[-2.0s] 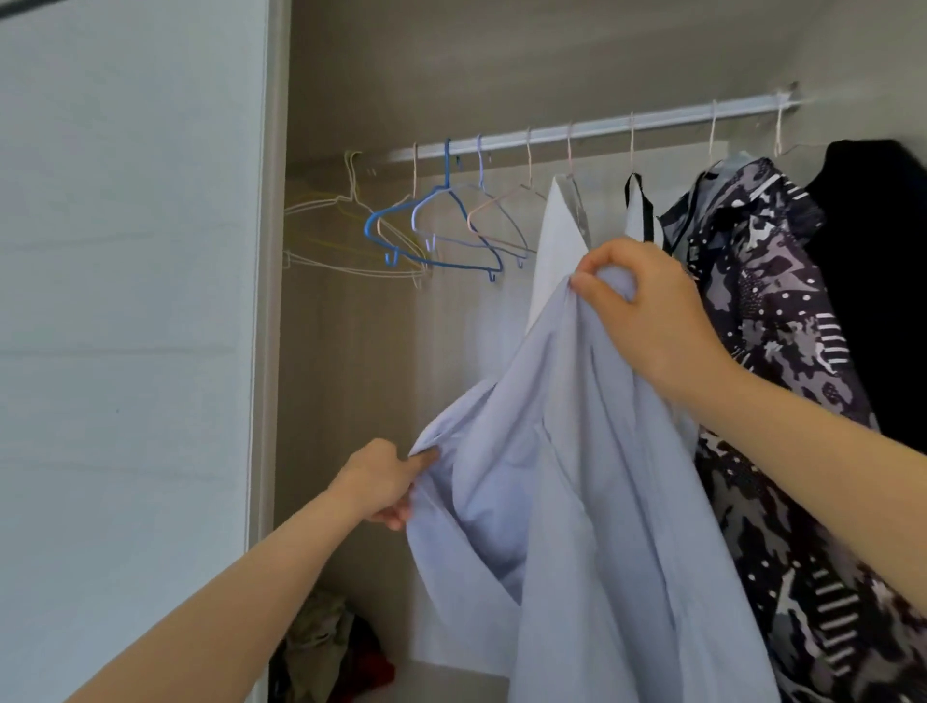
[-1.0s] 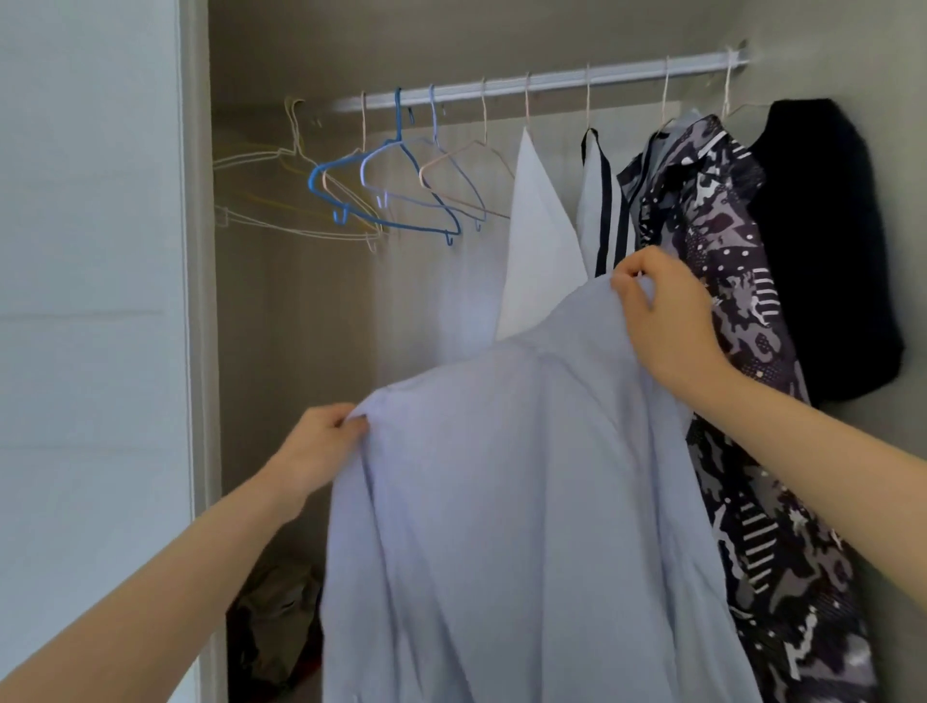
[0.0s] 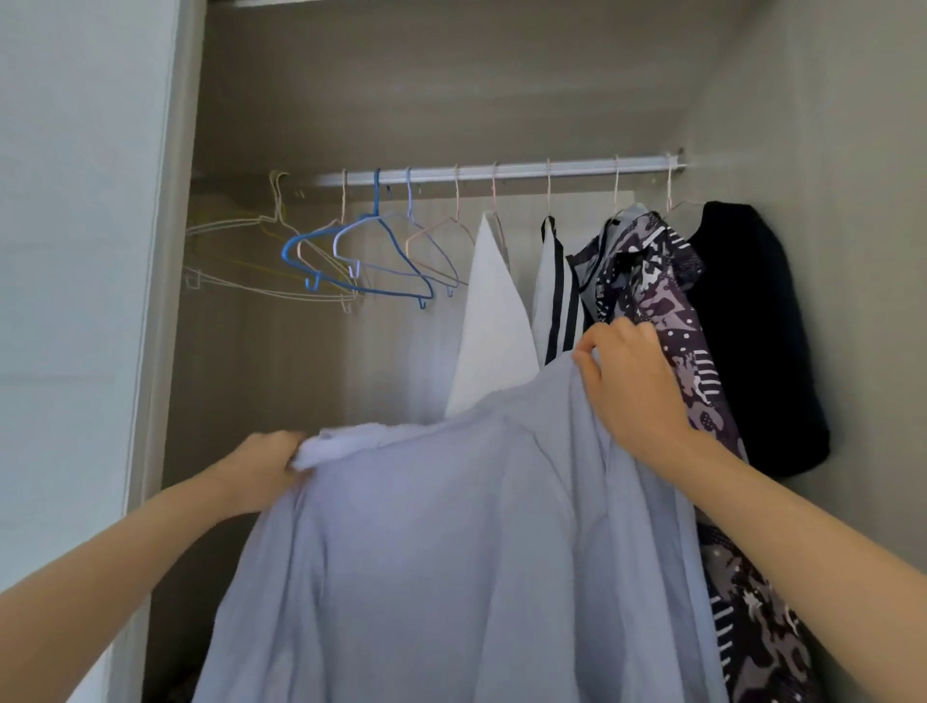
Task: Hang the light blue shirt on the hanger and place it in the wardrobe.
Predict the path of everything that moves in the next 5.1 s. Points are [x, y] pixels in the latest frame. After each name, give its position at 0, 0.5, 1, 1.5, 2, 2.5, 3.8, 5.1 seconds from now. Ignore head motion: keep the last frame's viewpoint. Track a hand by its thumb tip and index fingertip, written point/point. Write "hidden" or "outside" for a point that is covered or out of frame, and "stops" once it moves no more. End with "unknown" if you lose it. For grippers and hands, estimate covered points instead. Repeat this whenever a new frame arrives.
light blue shirt: [456, 558] [407, 486] [340, 432] [310, 453] [319, 441] [332, 454] outside outside
blue hanger: [362, 257] [362, 257] [362, 257] [362, 257] [338, 210] [326, 206] [560, 321] [319, 577]
left hand: [305, 469]/[302, 468] [330, 330]/[313, 322] [282, 320]/[277, 322] [267, 339]/[265, 349] [269, 335]/[271, 341] [289, 339]/[288, 345] [248, 622]/[142, 654] outside
right hand: [582, 346]/[588, 355] [457, 275]/[437, 274] [361, 209]/[364, 210] [296, 251]/[311, 250] [370, 243]/[369, 236] [364, 235]/[368, 228] [625, 368]/[631, 402] [509, 417]/[524, 464]

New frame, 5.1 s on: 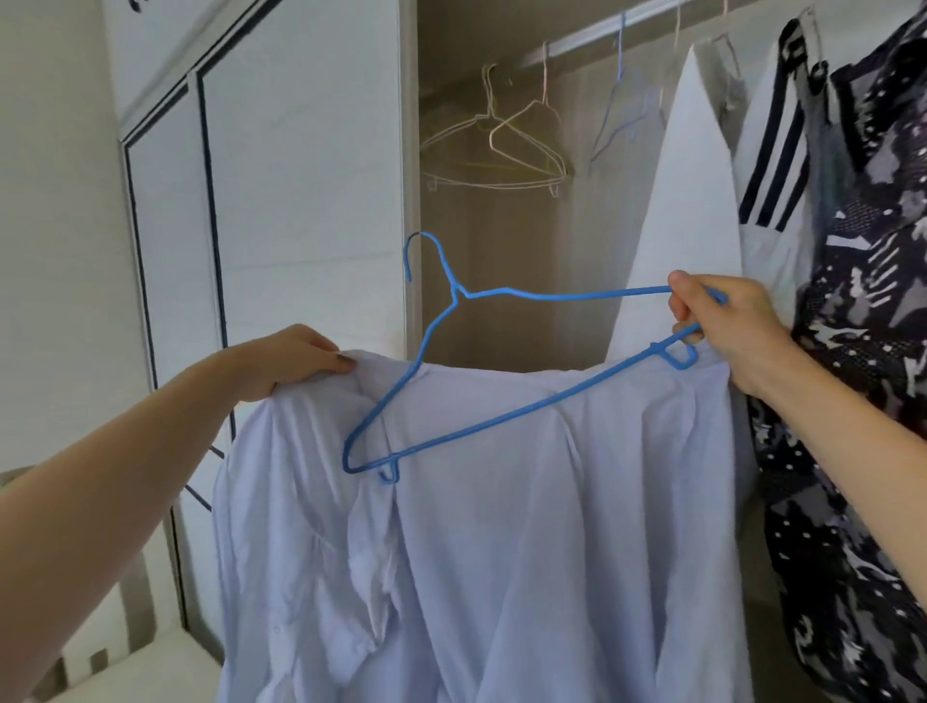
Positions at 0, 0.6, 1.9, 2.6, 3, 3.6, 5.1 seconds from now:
light blue shirt: [485, 529] [495, 479] [457, 488] [425, 466] [435, 476] [504, 504] [532, 489]
blue hanger: [492, 355] [499, 271] [454, 422] [432, 310] [458, 330] [467, 391] [547, 363]
left hand: [356, 367]/[346, 383] [372, 270]/[353, 258] [410, 338]/[389, 341] [369, 263]/[375, 275] [408, 286]/[413, 290] [298, 338]/[306, 350] [463, 315]/[464, 311]
right hand: [673, 271]/[683, 314] [704, 257]/[683, 309] [683, 235]/[654, 295] [557, 340]/[598, 349] [515, 301]/[535, 337] [531, 326]/[558, 344] [599, 317]/[629, 350]

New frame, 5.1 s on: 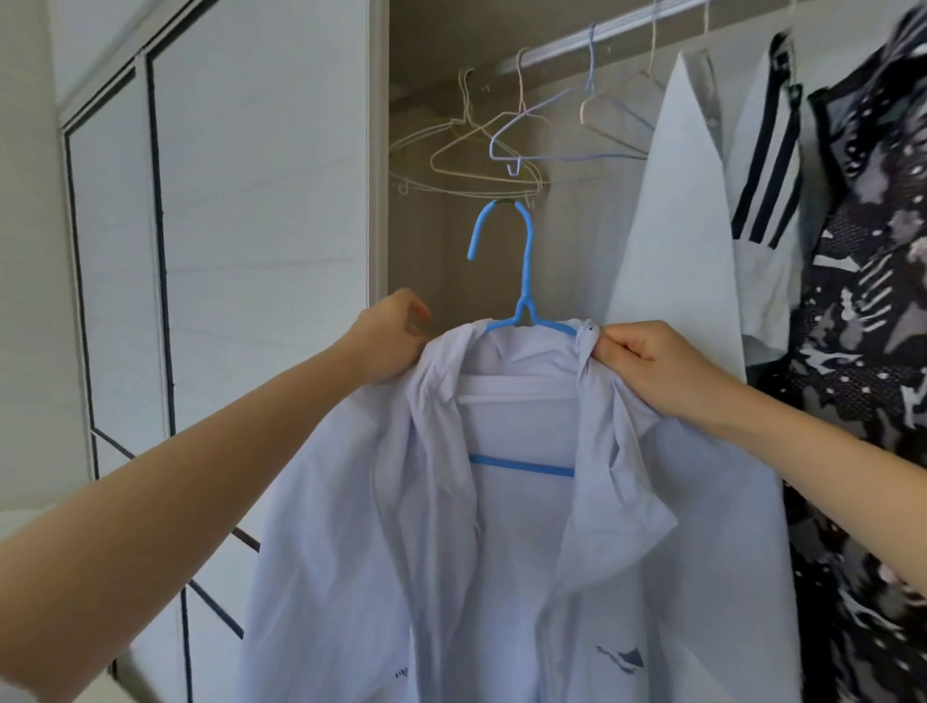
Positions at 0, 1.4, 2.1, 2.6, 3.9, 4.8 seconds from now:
light blue shirt: [507, 529] [508, 458] [524, 420] [620, 382] [754, 290] [654, 265]
blue hanger: [524, 384] [483, 303] [496, 281] [605, 211] [693, 60] [627, 21]
left hand: [432, 329]/[433, 324] [427, 271]/[395, 311] [458, 241]/[431, 280] [492, 225]/[471, 258] [652, 118]/[661, 142] [615, 148]/[637, 118]
right hand: [583, 336]/[614, 372] [655, 315]/[704, 356] [630, 263]/[635, 291] [784, 183]/[811, 235] outside [662, 5]/[664, 18]

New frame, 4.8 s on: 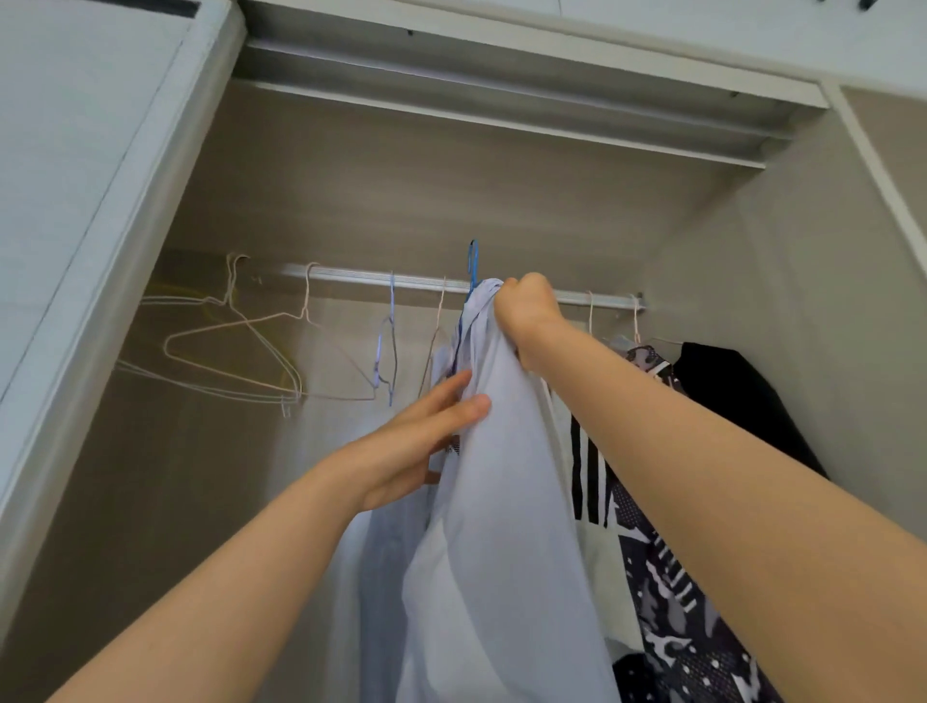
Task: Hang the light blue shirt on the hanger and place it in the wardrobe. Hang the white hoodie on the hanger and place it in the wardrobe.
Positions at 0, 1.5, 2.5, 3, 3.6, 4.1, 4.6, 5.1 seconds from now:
light blue shirt: [492, 529] [433, 590] outside hidden hidden hidden hidden hidden
blue hanger: [471, 290] [448, 320] hidden hidden hidden hidden hidden hidden
left hand: [493, 406]/[478, 372] [431, 488]/[442, 464] outside unknown
right hand: [506, 292]/[497, 300] [455, 396]/[470, 340] outside unknown

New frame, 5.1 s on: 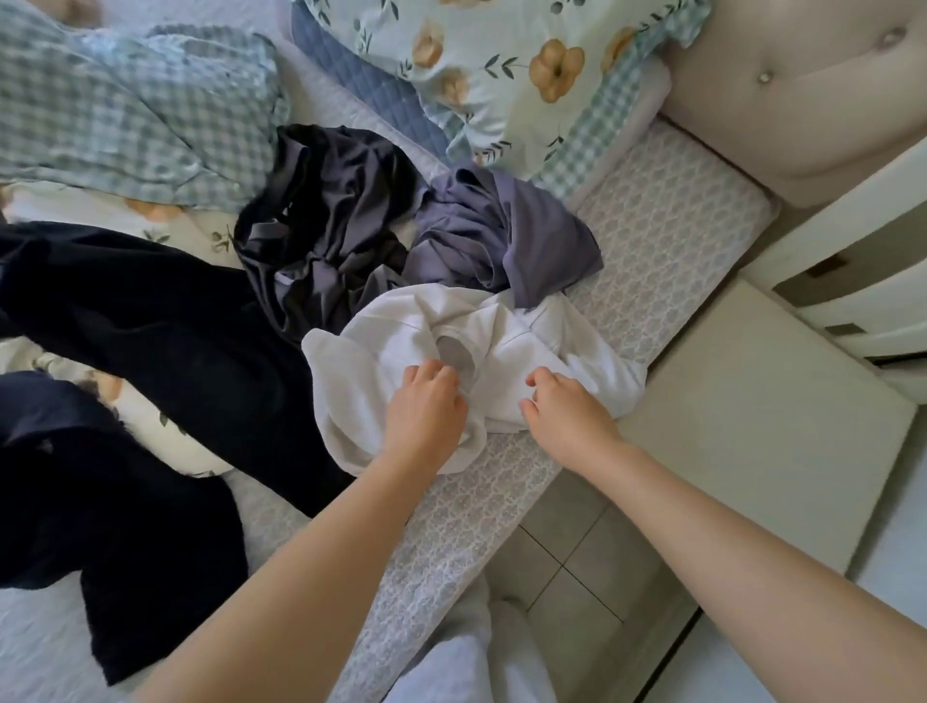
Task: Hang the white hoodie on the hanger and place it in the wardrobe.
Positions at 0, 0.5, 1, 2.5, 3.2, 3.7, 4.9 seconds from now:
white hoodie: [463, 370] [463, 376] [459, 373] outside hidden hidden hidden
left hand: [452, 388]/[449, 386] [431, 358]/[437, 351] [466, 333]/[465, 342] unknown
right hand: [526, 392]/[532, 383] [465, 357]/[476, 340] [484, 336]/[471, 328] unknown

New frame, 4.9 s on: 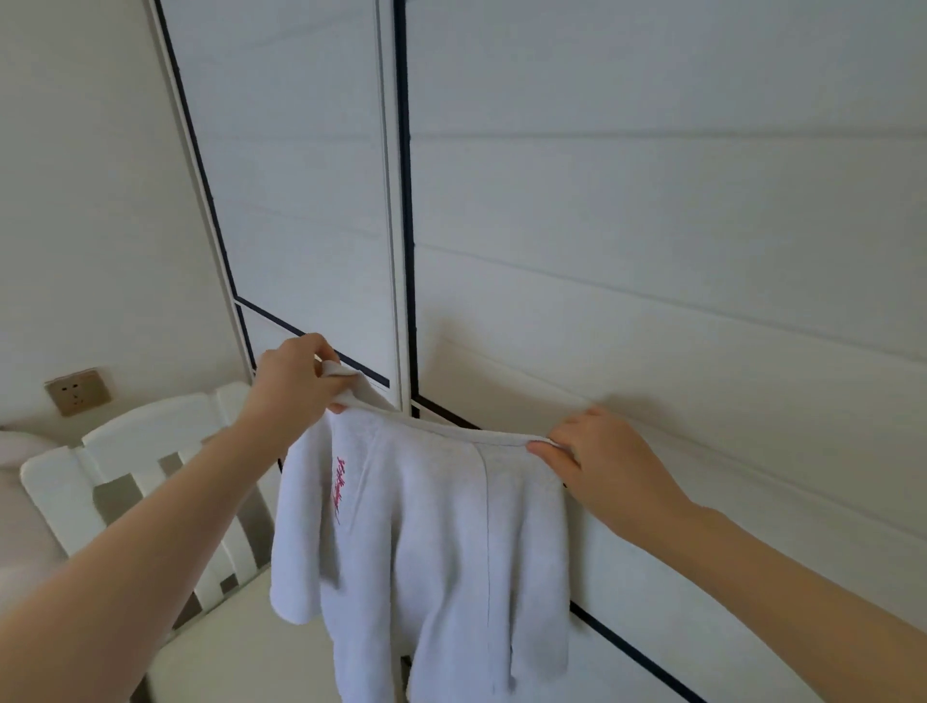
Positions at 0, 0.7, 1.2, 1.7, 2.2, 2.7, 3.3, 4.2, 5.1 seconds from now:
white hoodie: [427, 551] outside outside outside hidden hidden hidden outside outside
left hand: [346, 370]/[332, 372] [664, 409]/[627, 433] outside outside outside unknown
right hand: [528, 439]/[564, 476] outside outside unknown

